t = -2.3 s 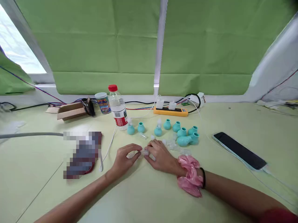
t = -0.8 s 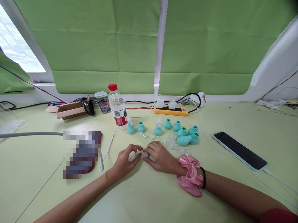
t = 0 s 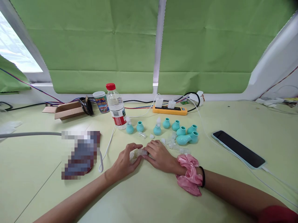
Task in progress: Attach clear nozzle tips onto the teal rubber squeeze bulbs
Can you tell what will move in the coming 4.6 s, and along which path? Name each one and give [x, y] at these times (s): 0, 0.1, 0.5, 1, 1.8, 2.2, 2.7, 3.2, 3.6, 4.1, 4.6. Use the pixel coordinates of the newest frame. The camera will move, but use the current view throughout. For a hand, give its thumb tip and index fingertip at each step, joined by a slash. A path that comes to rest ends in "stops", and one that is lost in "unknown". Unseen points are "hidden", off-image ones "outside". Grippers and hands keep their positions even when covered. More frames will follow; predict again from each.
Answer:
teal rubber bulb: [167, 124] [167, 124] [167, 124] [167, 124] [167, 124] [167, 124] [167, 124] [167, 124] [166, 125] [166, 125] [154, 144]
clear plastic nozzle connector: [144, 152] [144, 152] [143, 152] [142, 152] [142, 151] [141, 153] [141, 153] [140, 153] [137, 150] [136, 151] [131, 147]
left hand: [139, 156]/[139, 147] [139, 156]/[139, 146] [140, 157]/[140, 149] [138, 155]/[139, 150] [140, 155]/[143, 149] [140, 156]/[143, 150] [142, 157]/[142, 149] [142, 158]/[142, 153] [137, 154]/[140, 146] [137, 155]/[138, 147] [132, 149]/[134, 145]
right hand: [143, 156]/[144, 153] [143, 156]/[144, 152] [142, 156]/[143, 153] [141, 157]/[143, 153] [146, 152]/[140, 149] [146, 153]/[140, 151] [145, 155]/[141, 150] [145, 156]/[140, 152] [157, 135]/[156, 127] [166, 125]/[167, 122] [150, 147]/[147, 140]

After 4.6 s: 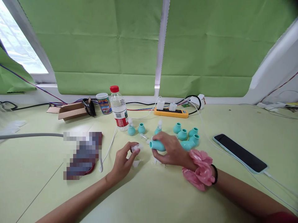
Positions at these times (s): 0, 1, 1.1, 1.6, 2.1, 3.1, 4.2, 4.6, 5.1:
teal rubber bulb: [158, 146] [156, 157] [157, 157] [159, 164] [160, 151] [158, 152] [157, 154] [157, 153] [155, 157]
clear plastic nozzle connector: [136, 148] [145, 158] [146, 158] [146, 164] [149, 144] [146, 149] [146, 152] stops
left hand: [137, 150]/[138, 146] [146, 160]/[147, 158] [147, 161]/[147, 159] [148, 169]/[150, 164] [133, 142]/[133, 141] [137, 147]/[137, 147] [139, 152]/[142, 149] [141, 155]/[142, 151] [141, 152]/[143, 144]
right hand: [155, 149]/[152, 142] [150, 165]/[148, 160] [150, 169]/[150, 162] [153, 176]/[154, 171] [152, 142]/[150, 153] [149, 151]/[151, 154] [152, 157]/[151, 151] [151, 156]/[149, 151] [149, 158]/[145, 151]

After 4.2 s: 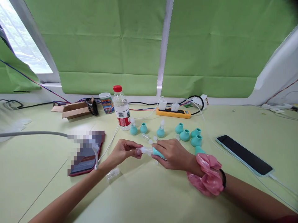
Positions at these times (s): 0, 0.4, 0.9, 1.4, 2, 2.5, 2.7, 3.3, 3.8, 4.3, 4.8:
teal rubber bulb: [159, 153] [160, 152] [157, 156] [173, 129] [171, 131] [167, 116] stops
clear plastic nozzle connector: [149, 151] [149, 150] [149, 151] [172, 124] [165, 121] [160, 118] stops
translucent nozzle tip: [142, 150] [143, 150] [143, 149] [172, 120] [163, 119] [155, 119] stops
left hand: [141, 151]/[144, 148] [143, 154]/[144, 150] [143, 151]/[145, 143] [130, 174]/[124, 161] [135, 158]/[139, 156] [155, 148]/[155, 136] [157, 152]/[159, 140] [156, 147]/[159, 143] [160, 155]/[159, 145] [150, 147]/[156, 148] [153, 161]/[152, 158]
right hand: [154, 156]/[153, 150] [153, 156]/[151, 150] [151, 157]/[147, 150] [170, 128]/[172, 126] [171, 126]/[173, 119] [187, 161]/[179, 145] [177, 166]/[175, 145] [166, 154]/[164, 145] [163, 156]/[160, 144] [161, 160]/[157, 151] [167, 154]/[160, 149]

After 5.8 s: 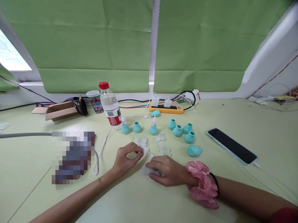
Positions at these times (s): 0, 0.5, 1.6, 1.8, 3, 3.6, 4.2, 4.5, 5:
clear plastic nozzle connector: [147, 170] [150, 156] [150, 156] [150, 156] [150, 155] [149, 156] [146, 162] [143, 159] [141, 155]
left hand: [142, 153]/[144, 154] [146, 158]/[149, 155] [146, 156]/[152, 154] [148, 160]/[152, 154] [146, 161]/[152, 157] [148, 163]/[151, 152] [148, 166]/[148, 160] [145, 162]/[143, 159] [144, 158]/[146, 151]
right hand: [151, 177]/[146, 170] [151, 161]/[149, 155] [151, 161]/[149, 154] [151, 161]/[149, 154] [152, 160]/[151, 157] [153, 162]/[150, 155] [153, 166]/[149, 162] [161, 142]/[160, 135] [176, 133]/[177, 131]

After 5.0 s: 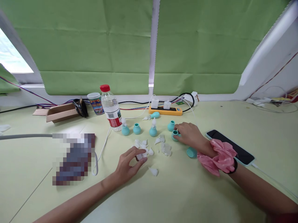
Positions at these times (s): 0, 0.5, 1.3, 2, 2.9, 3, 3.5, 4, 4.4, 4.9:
teal rubber bulb: [176, 135] [163, 149] [158, 161] [160, 165] [161, 153] [162, 153] [162, 158] [160, 161] [160, 160] [161, 158]
clear plastic nozzle connector: [141, 156] [143, 154] [147, 163] [151, 166] [152, 150] [152, 149] [150, 154] stops
left hand: [144, 159]/[146, 152] [146, 158]/[146, 152] [150, 165]/[150, 163] [153, 172]/[151, 171] [145, 158]/[149, 152] [146, 160]/[149, 153] [144, 159]/[144, 153] [141, 159]/[146, 155] [143, 156]/[148, 153] [145, 157]/[149, 152]
right hand: [176, 134]/[176, 132] [160, 144]/[161, 142] [159, 160]/[157, 159] [158, 173]/[157, 171] [153, 155]/[154, 154] [153, 155]/[154, 154] [153, 160]/[153, 155] [152, 165]/[151, 161] [152, 163]/[152, 160] [152, 162]/[152, 160]

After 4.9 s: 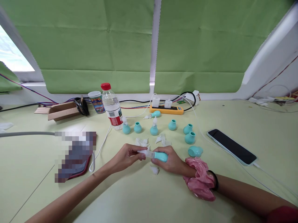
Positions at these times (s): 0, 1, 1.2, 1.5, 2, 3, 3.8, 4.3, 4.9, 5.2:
teal rubber bulb: [161, 157] [160, 160] [148, 149] [122, 137] stops
clear plastic nozzle connector: [150, 154] [149, 159] [136, 142] [120, 130] stops
translucent nozzle tip: [143, 152] [142, 157] [129, 138] [119, 126] stops
left hand: [145, 156]/[149, 150] [147, 163]/[149, 157] [135, 142]/[136, 137] [122, 130]/[121, 128] [139, 158]/[143, 149] [144, 157]/[148, 152] [142, 154]/[145, 150] [143, 154]/[144, 156] [143, 158]/[147, 157] [144, 159]/[147, 157]
right hand: [152, 160]/[153, 158] [150, 165]/[149, 160] [154, 160]/[152, 146] [154, 163]/[151, 153] [157, 148]/[157, 136] [152, 162]/[146, 150] [159, 148]/[153, 146] [161, 157]/[153, 149] [158, 154]/[152, 148] [153, 153]/[149, 142]

